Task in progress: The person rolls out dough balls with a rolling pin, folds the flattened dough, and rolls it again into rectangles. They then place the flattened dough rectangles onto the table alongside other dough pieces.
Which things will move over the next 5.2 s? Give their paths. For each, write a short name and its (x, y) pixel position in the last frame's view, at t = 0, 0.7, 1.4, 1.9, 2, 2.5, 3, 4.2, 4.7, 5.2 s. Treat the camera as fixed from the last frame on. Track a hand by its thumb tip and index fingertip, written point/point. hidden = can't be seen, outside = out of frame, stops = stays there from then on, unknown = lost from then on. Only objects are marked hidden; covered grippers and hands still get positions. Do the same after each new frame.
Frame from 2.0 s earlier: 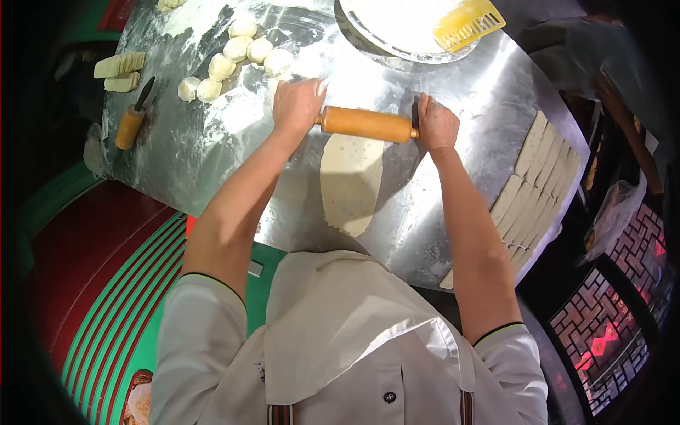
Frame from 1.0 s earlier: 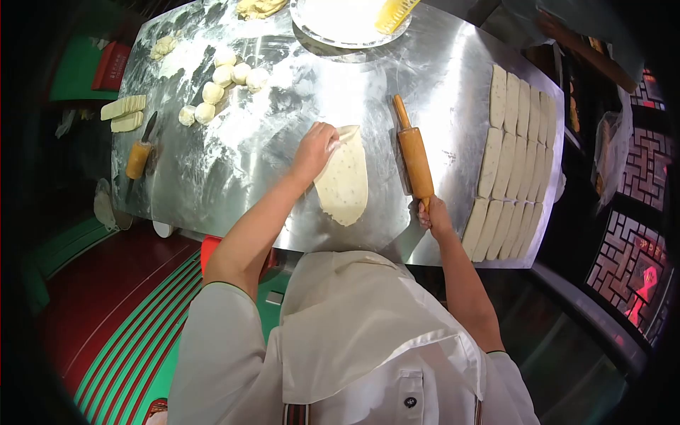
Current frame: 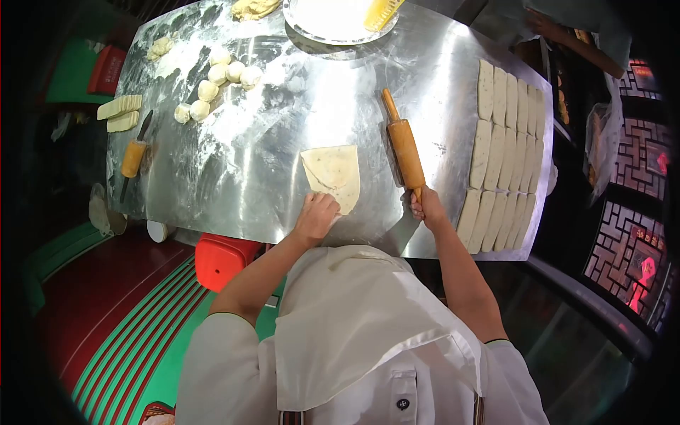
speckled flattened dough piece: (333, 178) (332, 170) (333, 167) (330, 166) (331, 166) (334, 167) (338, 182) (266, 126) (315, 178) (312, 186)
left hand: (338, 216)/(337, 212) (327, 190)/(322, 187) (336, 170)/(335, 165) (352, 216)/(359, 192) (346, 215)/(351, 185) (333, 161)/(337, 140) (342, 192)/(345, 183) (262, 120)/(262, 119) (317, 178)/(306, 175) (335, 183)/(328, 156)

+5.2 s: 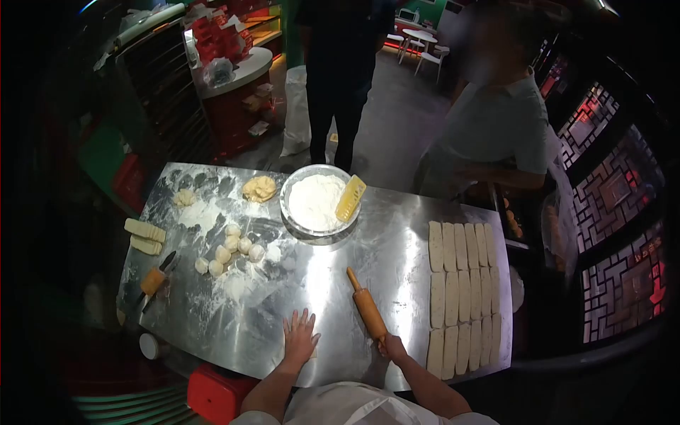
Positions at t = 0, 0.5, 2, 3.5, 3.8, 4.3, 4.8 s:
large wooden rolling pin: (370, 313) (312, 347) (312, 318) (352, 308) (350, 310) stops
speckled flattened dough piece: (302, 340) (305, 336) (305, 336) (304, 329) (307, 336) (304, 344) (394, 353)
left hand: (319, 338)/(313, 318) (276, 336)/(275, 337) (277, 295)/(272, 304) (326, 369)/(328, 349) (296, 317)/(290, 302) (302, 333)/(302, 328) (408, 329)/(403, 327)
right hand: (385, 332)/(379, 345) (337, 332)/(348, 340) (334, 286)/(342, 295) (371, 324)/(371, 337) (375, 328)/(377, 329) (318, 360)/(315, 352) (404, 373)/(399, 375)

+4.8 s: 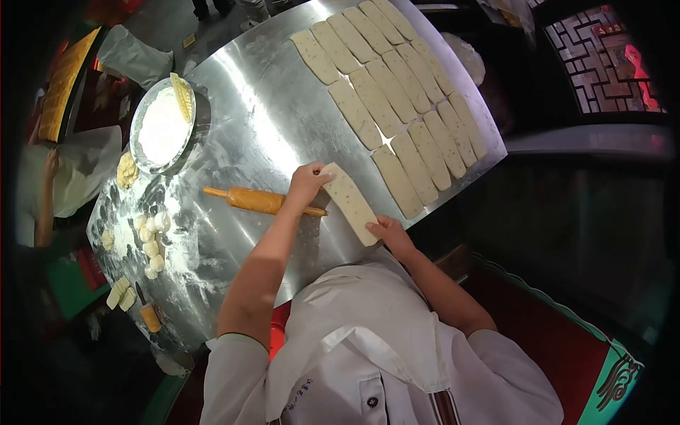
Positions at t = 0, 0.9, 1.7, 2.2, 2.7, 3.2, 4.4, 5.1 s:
large wooden rolling pin: (256, 200) (256, 200) (256, 200) (256, 200) (250, 201) (285, 190) (290, 182) hidden
speckled flattened dough piece: (350, 203) (380, 198) (378, 196) (381, 182) stops
round dough ball: (161, 222) (161, 222) (161, 222) (161, 222) (161, 222) (161, 222) (176, 254) hidden
left hand: (333, 176)/(328, 175) (364, 173)/(368, 158) (379, 209)/(378, 215) (298, 224)/(300, 221) (225, 293)/(226, 288) (173, 267)/(165, 262) (184, 248)/(173, 245) unknown
right hand: (366, 229)/(364, 231) (404, 231)/(399, 237) (402, 217)/(403, 219) (360, 209)/(360, 181) (274, 222)/(281, 200) (314, 223)/(327, 211) (329, 208)/(336, 204) unknown

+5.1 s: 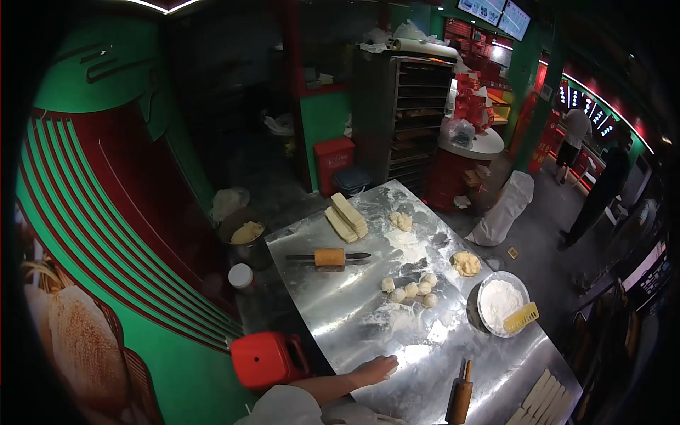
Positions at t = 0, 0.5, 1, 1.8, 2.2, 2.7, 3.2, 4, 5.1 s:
large wooden rolling pin: hidden hidden (457, 401) (457, 405) (454, 406) (453, 402) (455, 400) (429, 397) (427, 404)
round dough ball: hidden hidden (385, 374) (396, 332) (435, 325) (438, 350) (455, 389) (465, 364) (465, 364)

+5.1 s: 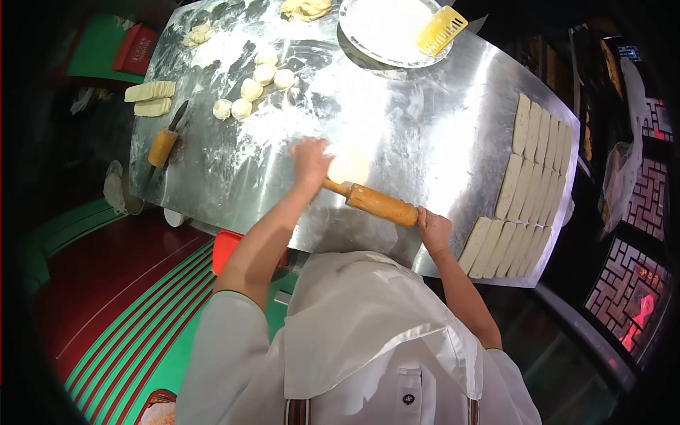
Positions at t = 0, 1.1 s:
large wooden rolling pin: (381, 205) (375, 162)
left hand: (330, 157)/(324, 150) (336, 134)/(333, 112)
right hand: (420, 209)/(421, 219) (419, 147)/(422, 163)

